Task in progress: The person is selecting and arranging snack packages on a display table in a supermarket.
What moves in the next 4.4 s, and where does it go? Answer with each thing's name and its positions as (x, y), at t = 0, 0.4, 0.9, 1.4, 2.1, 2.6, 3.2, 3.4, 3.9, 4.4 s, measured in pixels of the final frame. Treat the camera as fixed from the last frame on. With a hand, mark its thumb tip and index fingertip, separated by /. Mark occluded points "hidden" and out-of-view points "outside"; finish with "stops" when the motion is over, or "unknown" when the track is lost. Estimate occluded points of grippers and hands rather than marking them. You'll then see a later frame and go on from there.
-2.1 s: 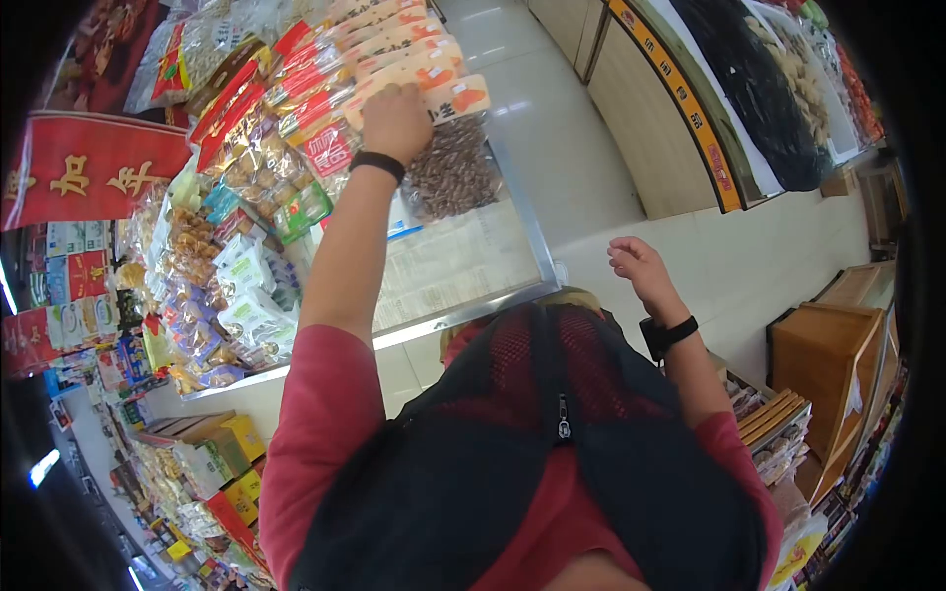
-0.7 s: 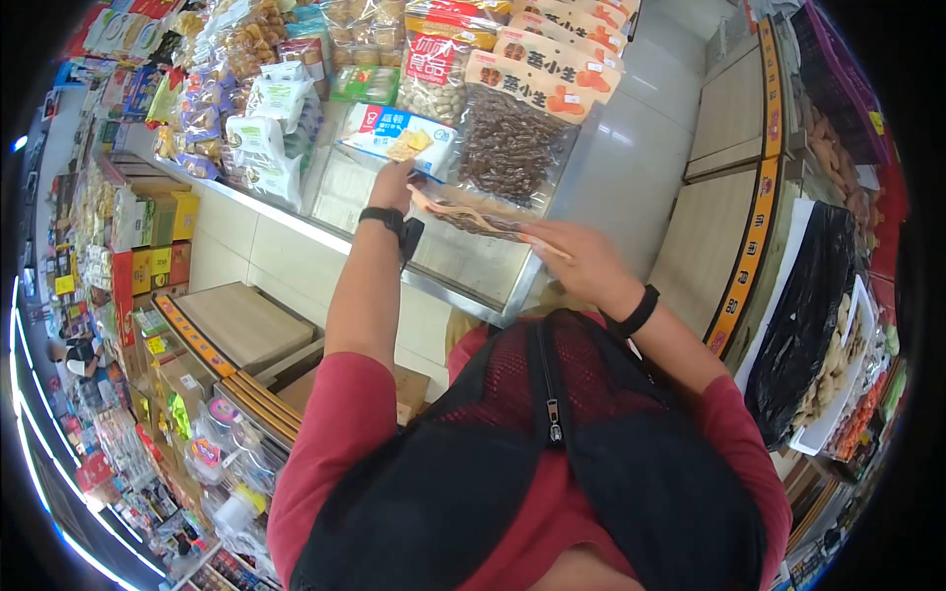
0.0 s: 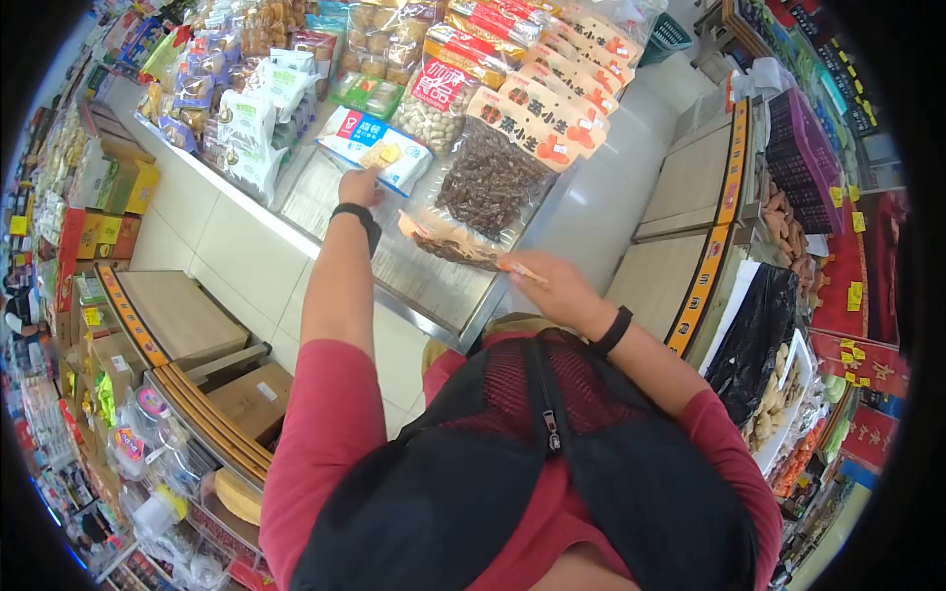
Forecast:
peanut bag with peach header: (458, 248) (479, 251) (498, 222) (495, 224) (481, 238) (489, 228) (488, 228) (484, 231) (490, 226) (496, 224)
peanut bag with peach header: (498, 170) (498, 170) (486, 173) (476, 227) (467, 239) (470, 232) stops
peanut bag with peach header: (554, 109) (554, 109) (554, 109) (554, 109) (538, 143) (540, 191) (527, 191) (525, 186) (526, 183) (538, 195)
peanut bag with peach header: (569, 84) (569, 84) (569, 84) (569, 84) (569, 84) (569, 84) (538, 126) (530, 143) (546, 146) (536, 178)
left hand: (374, 170)/(371, 178) (443, 235)/(418, 207) (457, 173)/(433, 165) (449, 150)/(465, 152) (413, 167)/(442, 183) (440, 143)/(457, 145) (447, 136)/(460, 154) (442, 140)/(455, 158) (444, 139)/(462, 154) (480, 129)/(467, 128)
right hand: (515, 279)/(503, 263) (534, 272)/(519, 247) (544, 147)/(549, 147) (548, 215)/(536, 213) (550, 122)/(552, 110) (520, 180)/(516, 177) (563, 114)/(568, 95) (560, 121)/(562, 107) (548, 149)/(522, 136) (527, 169)/(497, 160)

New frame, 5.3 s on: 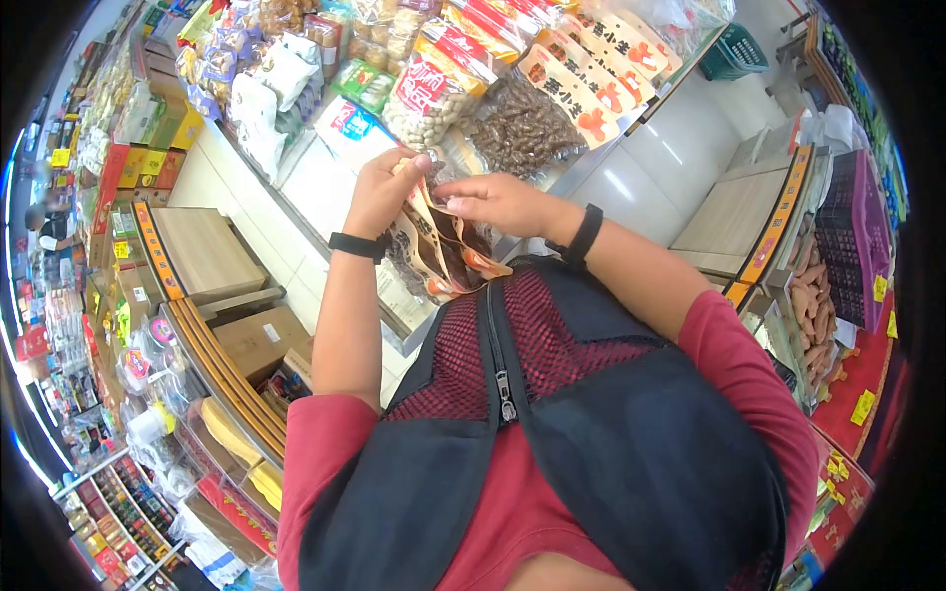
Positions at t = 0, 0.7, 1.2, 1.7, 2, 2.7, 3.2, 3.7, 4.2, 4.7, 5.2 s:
peanut bag with peach header: (470, 230) (461, 208) (458, 206) (461, 203) (461, 204) (462, 204) (458, 208) (464, 207) (462, 205) (461, 204) (469, 201)
peanut bag with peach header: (588, 72) (575, 58) (581, 72) (583, 68) (586, 59) (593, 60) stops
right hand: (456, 206)/(444, 193) (592, 75)/(586, 73) (608, 83)/(613, 77) (622, 70)/(624, 68) (634, 62)/(635, 57) (641, 84)/(638, 89) (642, 49)/(640, 49) (642, 64)/(646, 79) (596, 92)/(605, 94) (613, 97)/(633, 106) (597, 115)/(601, 113)

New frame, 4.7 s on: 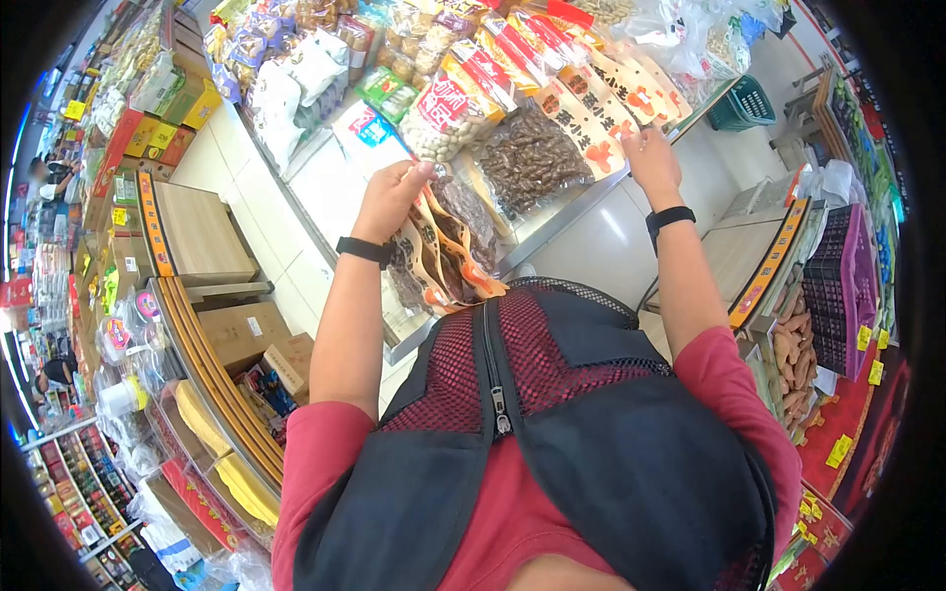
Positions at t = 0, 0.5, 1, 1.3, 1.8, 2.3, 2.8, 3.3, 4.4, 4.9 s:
peanut bag with peach header: (412, 273) (417, 270) (429, 261) (455, 248) (470, 236) (451, 233) (448, 236) (456, 233) (465, 230) (463, 228)
peanut bag with peach header: (432, 262) (437, 257) (459, 245) (492, 225) (519, 198) (512, 181) stops
peanut bag with peach header: (452, 251) (457, 248) (485, 237) (519, 218) (543, 182) (538, 166) stops
peanut bag with peach header: (470, 220) (478, 219) (504, 220) (534, 191) (549, 145) (553, 131) (550, 130) (547, 131) (555, 136) (555, 136)
peanut bag with peach header: (542, 149) (548, 155) (566, 144) (568, 137) (595, 122) stops
left hand: (429, 164)/(434, 182) (432, 158)/(437, 180) (476, 138)/(455, 169) (501, 117)/(480, 148) (507, 105)/(494, 115) (415, 190)/(376, 176) (415, 235)/(371, 236) (422, 236)/(383, 236) (438, 253)/(414, 239) (441, 253)/(412, 242)
right hand: (623, 138)/(641, 148) (606, 152)/(610, 151) (618, 123)/(624, 136) (620, 131)/(622, 139) (630, 162)/(643, 161) (588, 168)/(600, 166) (581, 156)/(592, 160) (581, 159)/(594, 151) (629, 149)/(641, 155) (617, 150)/(612, 159)

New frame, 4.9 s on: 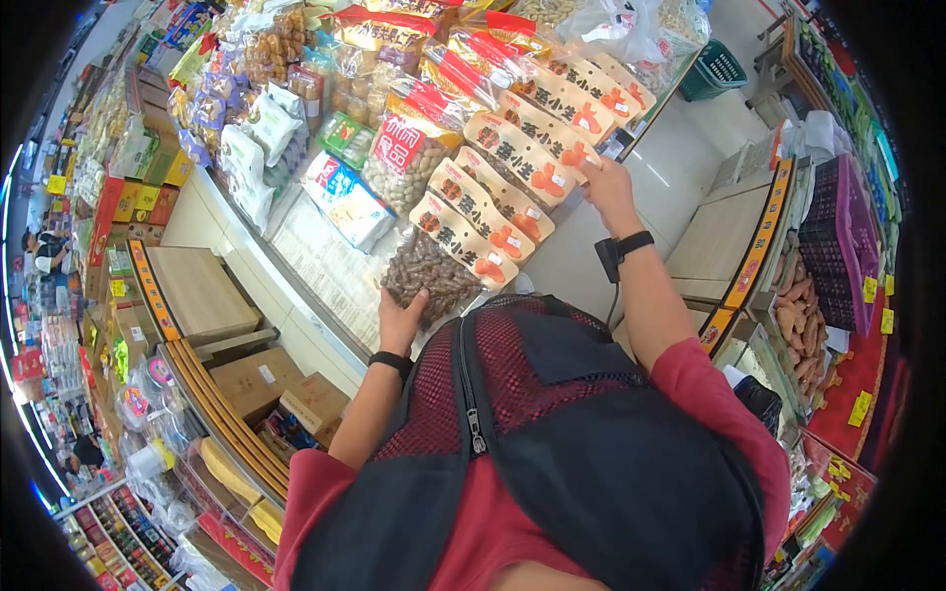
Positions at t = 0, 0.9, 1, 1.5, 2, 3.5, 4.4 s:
peanut bag with peach header: (440, 263) (432, 271) (430, 270) (424, 276) (416, 274) stops
left hand: (423, 292)/(394, 283) (422, 300)/(393, 290) (424, 300)/(388, 293) (420, 320)/(398, 319) (373, 369)/(364, 351) (228, 253)/(227, 240) (223, 138)/(230, 131)
right hand: (581, 159)/(578, 168) (546, 225)/(559, 245) (547, 234)/(561, 251) (531, 299)/(552, 301) (416, 353)/(430, 352) (372, 351)/(390, 358) (331, 349)/(337, 356)

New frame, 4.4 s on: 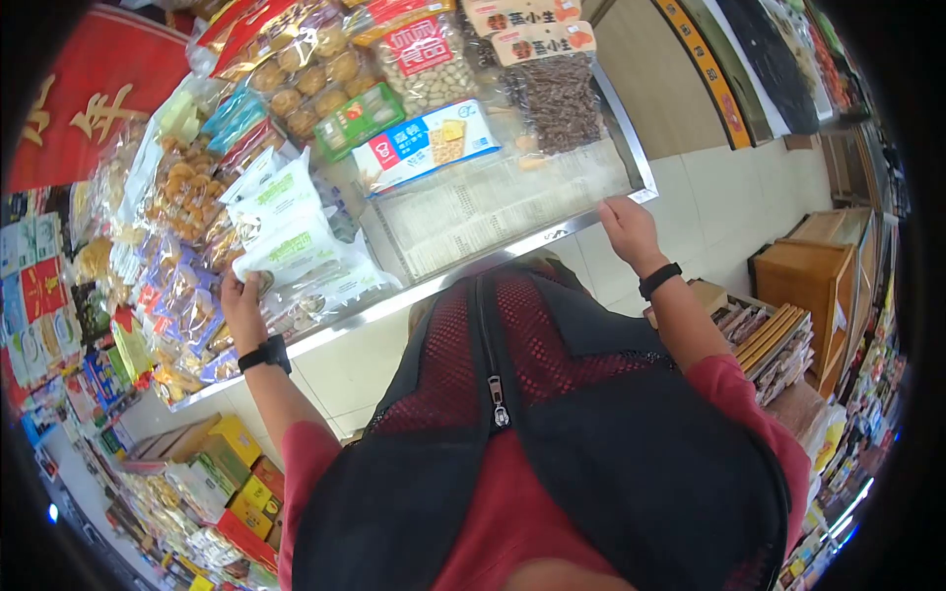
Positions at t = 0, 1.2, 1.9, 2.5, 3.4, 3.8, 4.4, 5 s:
peanut bag with peach header: (554, 89) (554, 89) (554, 89) (554, 89) (554, 89) (554, 89) (549, 59) (551, 57)
white and green pastry pack: (285, 233) (587, 165) (590, 170) (592, 175) (592, 181) (588, 181) (596, 174) (596, 174)
white and green pastry pack: (269, 189) (269, 189) (269, 189) (271, 209) (565, 113) (578, 115) (586, 116) (577, 115)
left hand: (251, 275)/(248, 265) (558, 175)/(541, 173) (337, 216)/(308, 211) (256, 242)/(255, 245) (541, 143)/(526, 132) (539, 146)/(530, 133) (533, 85)/(503, 85) (525, 72)/(511, 75)
right hand: (600, 204)/(604, 211) (632, 167)/(631, 138) unknown

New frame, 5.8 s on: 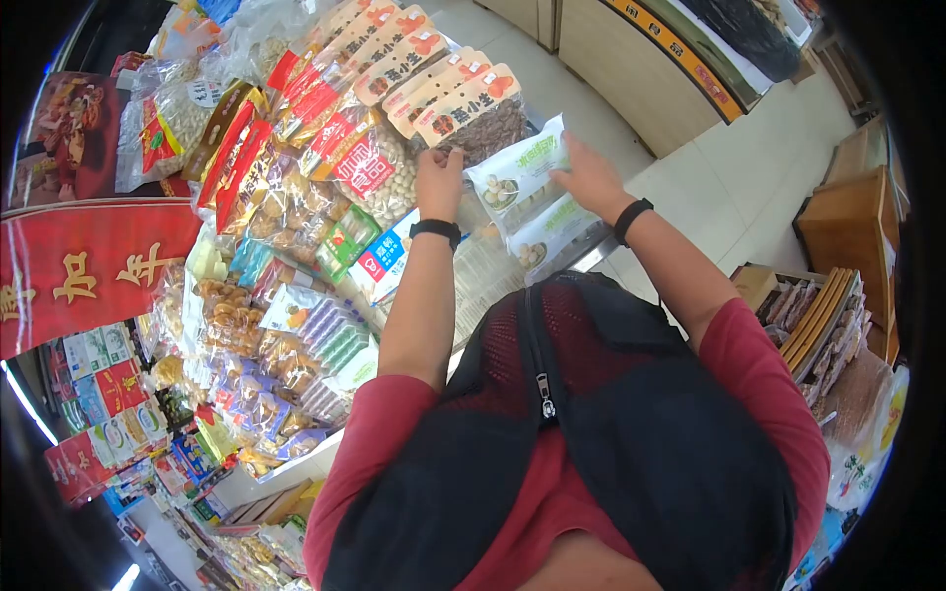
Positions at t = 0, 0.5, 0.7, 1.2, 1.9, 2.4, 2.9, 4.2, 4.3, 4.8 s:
white and green pastry pack: (359, 368) (359, 368) (359, 368) (376, 368) (368, 364) (370, 368) (383, 317) (516, 172) (516, 177) (520, 180)
left hand: (463, 152)/(444, 157) (499, 192)/(469, 173) (479, 202)/(441, 180) (371, 364)/(348, 362) (354, 377)/(326, 386) (339, 391)/(338, 393) (349, 346)/(350, 344) (514, 224)/(493, 222) (517, 230)/(495, 227) (524, 242)/(495, 222)
right hand: (557, 171)/(567, 133) (570, 190)/(571, 153) (575, 185)/(576, 152) (635, 472)/(554, 476) outside (547, 401)/(499, 388) (593, 235)/(574, 221) (584, 190)/(577, 145) unknown

